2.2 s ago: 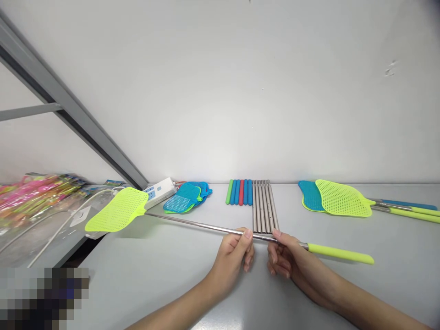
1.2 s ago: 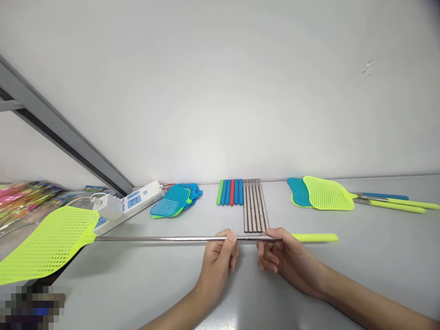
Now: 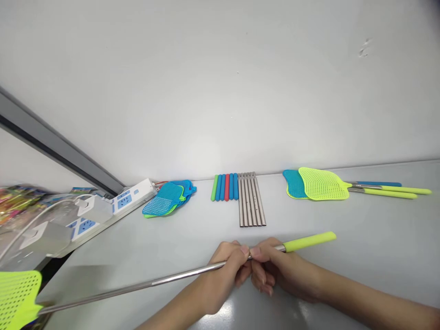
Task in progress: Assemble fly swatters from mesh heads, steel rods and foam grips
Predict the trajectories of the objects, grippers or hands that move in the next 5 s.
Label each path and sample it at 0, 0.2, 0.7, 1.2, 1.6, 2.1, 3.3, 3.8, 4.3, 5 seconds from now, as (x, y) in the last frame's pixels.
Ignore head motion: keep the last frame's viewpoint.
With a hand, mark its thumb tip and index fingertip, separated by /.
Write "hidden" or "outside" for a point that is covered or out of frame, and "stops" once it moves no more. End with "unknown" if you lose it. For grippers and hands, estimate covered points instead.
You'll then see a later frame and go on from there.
neon yellow fly swatter with telescopic steel rod and yellow grip: (181, 275) (182, 270) (180, 261) (185, 264) (181, 261) (183, 259) (184, 256) (181, 248) (178, 243) (172, 235)
left hand: (244, 242)/(246, 287) (245, 241)/(251, 287) (245, 239)/(254, 283) (248, 239)/(251, 283) (244, 236)/(254, 276) (242, 236)/(248, 278) (247, 235)/(243, 279) (242, 232)/(225, 263) (238, 226)/(220, 256) (231, 221)/(211, 249)
right hand: (251, 249)/(265, 286) (254, 246)/(267, 282) (256, 236)/(264, 278) (253, 244)/(262, 278) (252, 238)/(261, 269) (252, 236)/(260, 271) (254, 241)/(267, 265) (252, 233)/(272, 255) (253, 228)/(270, 243) (257, 222)/(273, 227)

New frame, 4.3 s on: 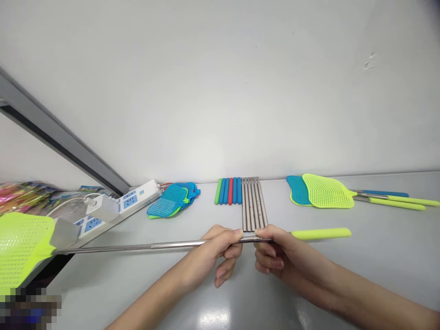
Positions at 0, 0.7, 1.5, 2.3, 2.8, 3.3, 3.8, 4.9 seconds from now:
neon yellow fly swatter with telescopic steel rod and yellow grip: (184, 244) (179, 236) (177, 233) (171, 234) (168, 258) (176, 250) (173, 246) (164, 226)
left hand: (242, 230)/(225, 259) (236, 224)/(215, 251) (225, 223)/(207, 247) (224, 224)/(216, 253) (242, 237)/(232, 284) (243, 240)/(229, 278) (231, 236)/(214, 268) (211, 216)/(191, 244)
right hand: (257, 232)/(274, 248) (262, 227)/(277, 233) (265, 227)/(281, 235) (260, 215)/(268, 247) (260, 225)/(283, 282) (253, 239)/(283, 285) (261, 237)/(296, 278) (269, 222)/(299, 238)

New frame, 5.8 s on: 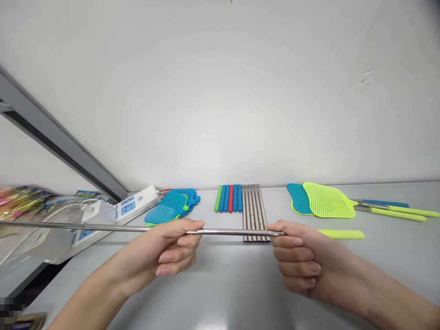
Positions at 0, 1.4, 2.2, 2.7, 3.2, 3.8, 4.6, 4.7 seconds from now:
neon yellow fly swatter with telescopic steel rod and yellow grip: (159, 230) (165, 247) (175, 236) (174, 223) (176, 213) (181, 218) (182, 223) (180, 224)
left hand: (202, 224)/(178, 247) (251, 234)/(241, 270) (271, 217)/(283, 264) (265, 222)/(291, 266) (239, 210)/(240, 230) (249, 210)/(258, 244) (265, 220)/(275, 262) (260, 217)/(271, 253)
right hand: (273, 231)/(300, 244) (272, 226)/(300, 248) (277, 220)/(302, 251) (278, 223)/(306, 255) (287, 211)/(315, 238) (286, 211)/(311, 243) (275, 221)/(295, 260) (276, 219)/(299, 253)

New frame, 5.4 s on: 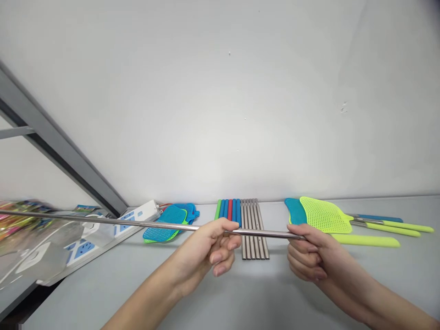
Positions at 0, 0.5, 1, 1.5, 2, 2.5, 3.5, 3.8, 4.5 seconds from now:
neon yellow fly swatter with telescopic steel rod and yellow grip: (177, 226) (183, 231) (186, 241) (185, 242) (186, 244) (187, 239) (182, 240) (183, 236) (212, 236)
left hand: (235, 225)/(230, 251) (249, 225)/(243, 259) (266, 237)/(276, 282) (259, 236)/(281, 270) (257, 235)/(288, 265) (254, 238)/(278, 248) (248, 236)/(263, 241) (242, 228)/(256, 233) (248, 233)/(268, 239)
right hand: (291, 228)/(320, 256) (287, 227)/(311, 258) (278, 237)/(299, 275) (275, 237)/(294, 274) (279, 237)/(301, 269) (282, 240)/(304, 265) (281, 239)/(306, 261) (291, 230)/(314, 249) (276, 238)/(272, 243)

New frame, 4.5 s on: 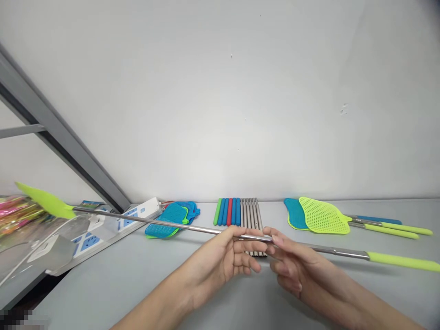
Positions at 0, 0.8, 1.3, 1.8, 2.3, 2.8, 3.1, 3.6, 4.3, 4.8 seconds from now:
neon yellow fly swatter with telescopic steel rod and yellow grip: (212, 231) (242, 233) (241, 242) (279, 239) (282, 239) (295, 244) (301, 257) (305, 277) (306, 287) (309, 301)
left hand: (246, 230)/(266, 235) (246, 228)/(257, 234) (247, 235)/(260, 246) (243, 229)/(250, 244) (232, 225)/(244, 232) (216, 206)/(212, 225) (243, 224)/(256, 245) (254, 248)/(263, 296) (263, 262)/outside (266, 270)/outside
right hand: (274, 235)/(270, 239) (282, 231)/(277, 238) (277, 238)/(262, 232) (277, 239)/(265, 233) (282, 231)/(269, 233) (296, 226)/(287, 240) (285, 238)/(285, 276) (284, 251)/(286, 315) (282, 259)/outside (279, 272)/outside

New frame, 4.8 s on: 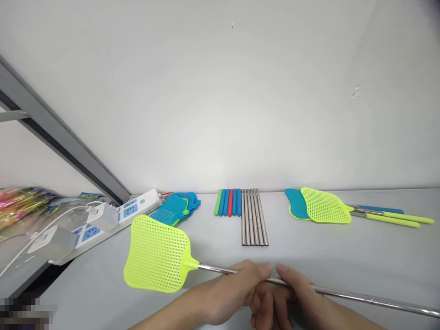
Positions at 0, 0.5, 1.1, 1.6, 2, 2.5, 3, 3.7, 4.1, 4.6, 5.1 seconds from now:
neon yellow fly swatter with telescopic steel rod and yellow grip: (311, 288) (314, 267) (315, 253) (318, 248) (318, 248) (317, 250) (319, 247) (320, 248) (317, 249) (320, 248) (322, 253)
left hand: (268, 259)/(270, 329) (263, 250)/(268, 320) (207, 218)/(225, 239) (218, 222)/(235, 242) (220, 228)/(237, 247) (220, 231)/(239, 253) (226, 233)/(244, 259) (230, 235)/(249, 260) (232, 234)/(251, 259) (246, 240)/(259, 279) (247, 243)/(260, 287)
right hand: (280, 260)/outside (276, 247)/(294, 320) (276, 233)/(296, 272) (280, 231)/(297, 267) (282, 232)/(298, 268) (281, 235)/(297, 272) (282, 233)/(300, 268) (284, 231)/(301, 266) (285, 231)/(302, 265) (289, 231)/(308, 266) (289, 235)/(304, 274)

